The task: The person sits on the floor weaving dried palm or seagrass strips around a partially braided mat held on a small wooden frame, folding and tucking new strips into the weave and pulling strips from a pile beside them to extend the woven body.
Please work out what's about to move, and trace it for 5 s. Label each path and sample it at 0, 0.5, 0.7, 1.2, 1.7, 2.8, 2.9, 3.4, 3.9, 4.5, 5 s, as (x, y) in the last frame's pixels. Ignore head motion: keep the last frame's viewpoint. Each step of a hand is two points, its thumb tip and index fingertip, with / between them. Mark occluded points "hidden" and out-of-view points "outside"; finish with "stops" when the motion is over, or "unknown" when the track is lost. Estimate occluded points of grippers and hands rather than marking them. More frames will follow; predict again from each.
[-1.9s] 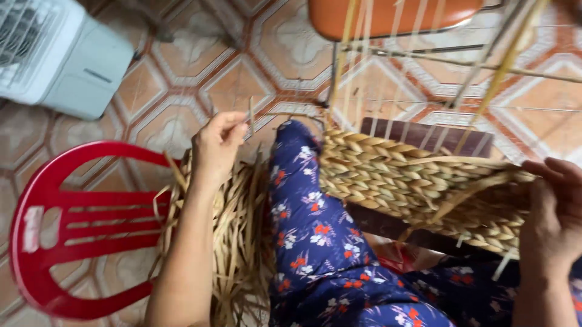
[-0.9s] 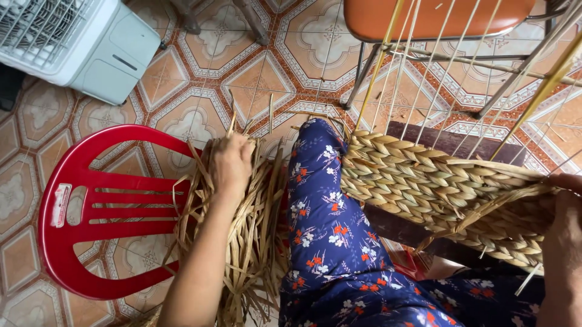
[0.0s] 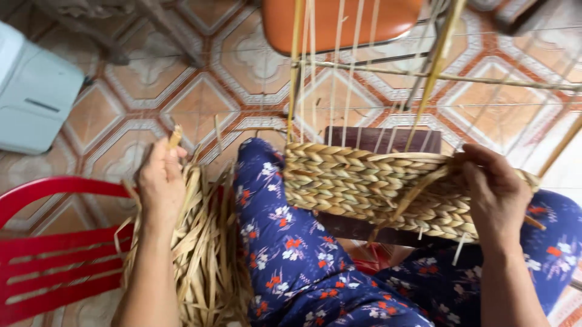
braided seagrass mat on a rod frame: (400, 191) (405, 191) (409, 190) (408, 190) (406, 189) (409, 188) (409, 190) (411, 188) (405, 191) (408, 191) (412, 188)
long dried seagrass strip: (189, 195) (323, 195) (323, 191) (321, 198) (297, 210) (293, 221) (302, 221) (277, 190) (367, 163) (322, 178) (305, 188)
left hand: (174, 152)/(177, 141) (454, 170)/(455, 159) (449, 164)/(446, 160) (440, 157)/(435, 159) (414, 158)/(410, 158) (398, 153)/(405, 146) (415, 169)/(426, 148) (413, 161)/(412, 148) (419, 162)/(407, 159) (418, 148)/(416, 148) (420, 131)/(428, 112)
right hand: (471, 162)/(470, 151) (469, 159)/(474, 157) (477, 174)/(480, 170) (466, 173)/(471, 166) (481, 148)/(474, 145) (437, 154)/(438, 150) (443, 146)/(445, 143) (420, 164)/(420, 148) (435, 156)/(439, 148) (431, 157)/(436, 150) (423, 150)/(417, 142)

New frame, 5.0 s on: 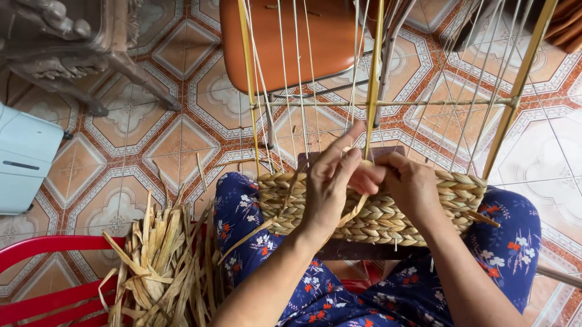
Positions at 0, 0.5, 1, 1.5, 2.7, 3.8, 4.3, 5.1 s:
long dried seagrass strip: (277, 215) (266, 229) (254, 238) (262, 234) (265, 244) (315, 185) (237, 142) (246, 182)
left hand: (363, 156)/(369, 138) (365, 185)/(348, 172) (362, 177)/(356, 175) (362, 163)/(362, 157) (341, 189)/(345, 176) (334, 147)/(344, 158) (308, 174)/(283, 146) (346, 179)/(333, 172)
right hand: (380, 168)/(375, 161) (380, 167)/(385, 162) (370, 184)/(370, 167) (377, 165)/(386, 158) (394, 167)/(390, 156) (362, 170)/(364, 164) (358, 174)/(356, 169) (349, 177)/(347, 165)

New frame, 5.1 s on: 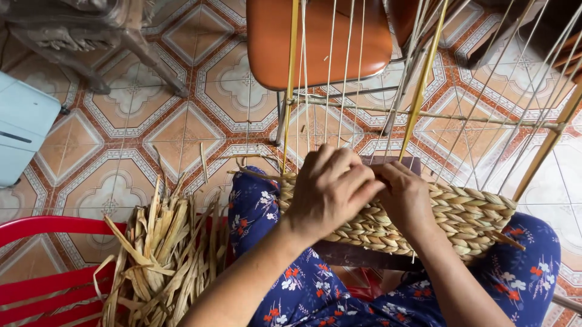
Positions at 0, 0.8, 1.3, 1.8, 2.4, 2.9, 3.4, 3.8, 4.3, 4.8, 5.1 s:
braided seagrass mat on a rod frame: (393, 216) (394, 217) (395, 216) (382, 222) (382, 223) (383, 218) (387, 214) (388, 218) (397, 217) stops
long dried seagrass strip: (268, 176) (284, 176) (288, 170) (276, 173) (310, 189) (316, 183) (314, 181) hidden hidden hidden hidden
long dried seagrass strip: hidden hidden hidden hidden hidden (182, 237) (213, 218) (250, 195) (266, 193) (267, 194) (264, 200)
left hand: (378, 182)/(365, 174) (363, 179)/(360, 159) (367, 171)/(362, 177) (368, 172)/(358, 164) (244, 181)/(244, 183) (188, 196)/(190, 204) unknown
right hand: (372, 181)/(371, 169) (370, 169)/(370, 167) (377, 169)/(378, 165) (380, 176)/(378, 170) (379, 178)/(379, 172) (385, 176)/(382, 173) (378, 175)/(376, 164) (381, 178)/(382, 173) (389, 197)/(392, 193) (383, 200)/(386, 195) (387, 163)/(389, 168)

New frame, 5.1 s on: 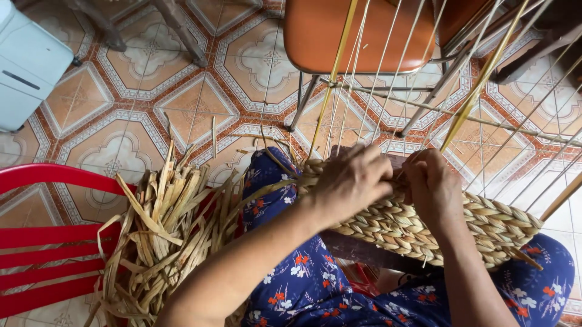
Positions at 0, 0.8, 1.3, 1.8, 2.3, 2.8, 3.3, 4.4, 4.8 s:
long dried seagrass strip: (280, 184) (205, 158) (315, 186) (342, 183) (277, 180) (315, 84) (286, 181) (303, 113) (323, 101)
left hand: (382, 183)/(380, 177) (362, 158)/(351, 148) (387, 127)/(382, 147) (346, 167)/(342, 160) (343, 169)/(350, 154) (366, 153)/(364, 160) (368, 169)/(369, 159) (362, 171)/(347, 168) (354, 118)/(360, 138)
right hand: (412, 163)/(413, 168) (382, 171)/(384, 164) (393, 165)/(394, 164) (378, 169)/(382, 163) (376, 178)/(372, 162) (380, 165)/(384, 159) (367, 167)/(368, 160) (359, 162)/(362, 154) (364, 156)/(367, 153)

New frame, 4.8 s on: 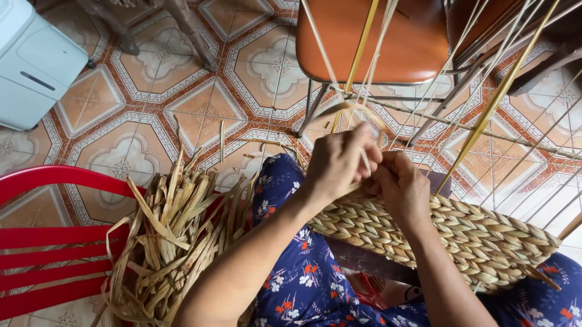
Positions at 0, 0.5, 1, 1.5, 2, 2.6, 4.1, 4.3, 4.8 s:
long dried seagrass strip: (336, 108) (323, 205) (266, 191) (287, 133) (246, 103) (247, 166) (256, 168) (301, 185) (235, 160)
left hand: (368, 128)/(373, 147) (327, 179)/(317, 168) (333, 169)/(338, 166) (352, 168)/(344, 163) (334, 131)/(356, 136) (321, 176)/(312, 160) (317, 163)/(314, 156) (311, 164)/(308, 150) (308, 160)/(309, 153)
right hand: (375, 165)/(378, 162) (362, 169)/(365, 166) (362, 174)/(358, 160) (357, 168)/(360, 159) (364, 161)/(360, 158) (354, 162)/(356, 159) (342, 161)/(343, 157) (343, 158)/(346, 153) (322, 169)/(325, 157)

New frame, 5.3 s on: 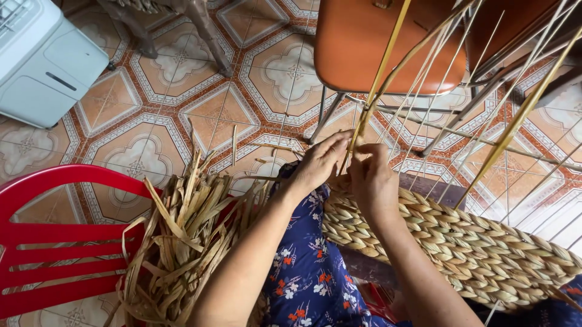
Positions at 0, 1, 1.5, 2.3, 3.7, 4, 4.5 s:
long dried seagrass strip: (405, 59) (277, 134) (272, 150) (266, 121) (343, 213) (342, 209) (434, 152)
left hand: (345, 143)/(352, 135) (345, 199)/(331, 179) (328, 158)/(330, 160) (340, 161)/(352, 164) (359, 166)/(365, 161) (355, 150)/(358, 156) (364, 169)/(366, 166)
right hand: (354, 158)/(363, 152) (331, 159)/(333, 157) (331, 158)/(327, 149) (360, 164)/(360, 158) (390, 190)/(400, 175) (387, 195)/(386, 178) (390, 167)/(383, 155)

